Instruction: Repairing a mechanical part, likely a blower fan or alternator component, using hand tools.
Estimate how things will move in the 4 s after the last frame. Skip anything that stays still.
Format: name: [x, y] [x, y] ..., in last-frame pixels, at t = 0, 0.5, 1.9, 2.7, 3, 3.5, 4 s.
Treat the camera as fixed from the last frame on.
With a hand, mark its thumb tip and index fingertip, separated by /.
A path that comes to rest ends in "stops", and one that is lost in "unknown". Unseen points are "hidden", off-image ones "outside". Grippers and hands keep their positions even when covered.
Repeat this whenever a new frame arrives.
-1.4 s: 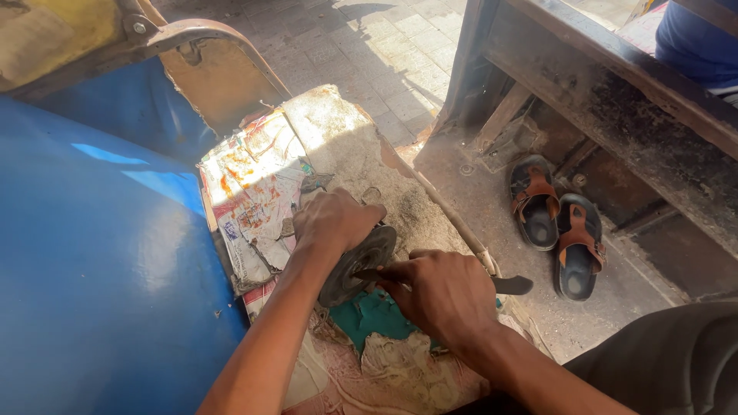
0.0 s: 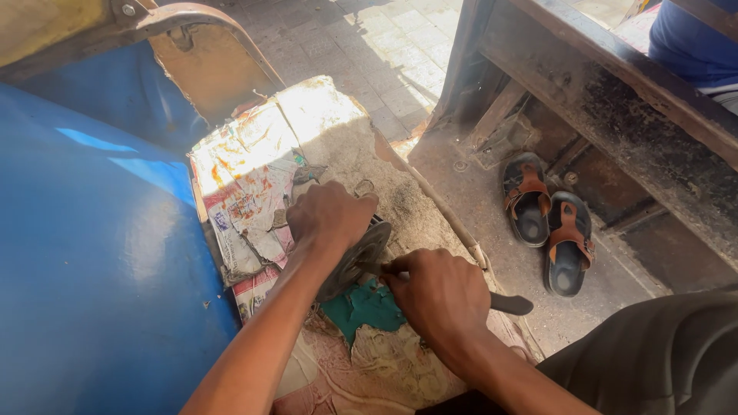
round metal clutch assembly: [355, 261] [357, 260] [346, 252] [335, 255] [343, 257] [359, 254] [361, 254]
long dark metal hand tool: [445, 288] [422, 312] [453, 273] [456, 285] [449, 296] [478, 285] [470, 294]
left hand: [371, 197]/[339, 210] [376, 193]/[346, 219] [360, 188]/[334, 204] [347, 227]/[344, 229] [362, 222]/[337, 230] [394, 230]/[366, 240] [390, 234]/[383, 239]
right hand: [388, 278]/[389, 270] [372, 314]/[369, 308] [388, 272]/[387, 262] [380, 280]/[387, 286] [377, 269]/[385, 268] [414, 285]/[403, 281] [406, 302]/[393, 296]

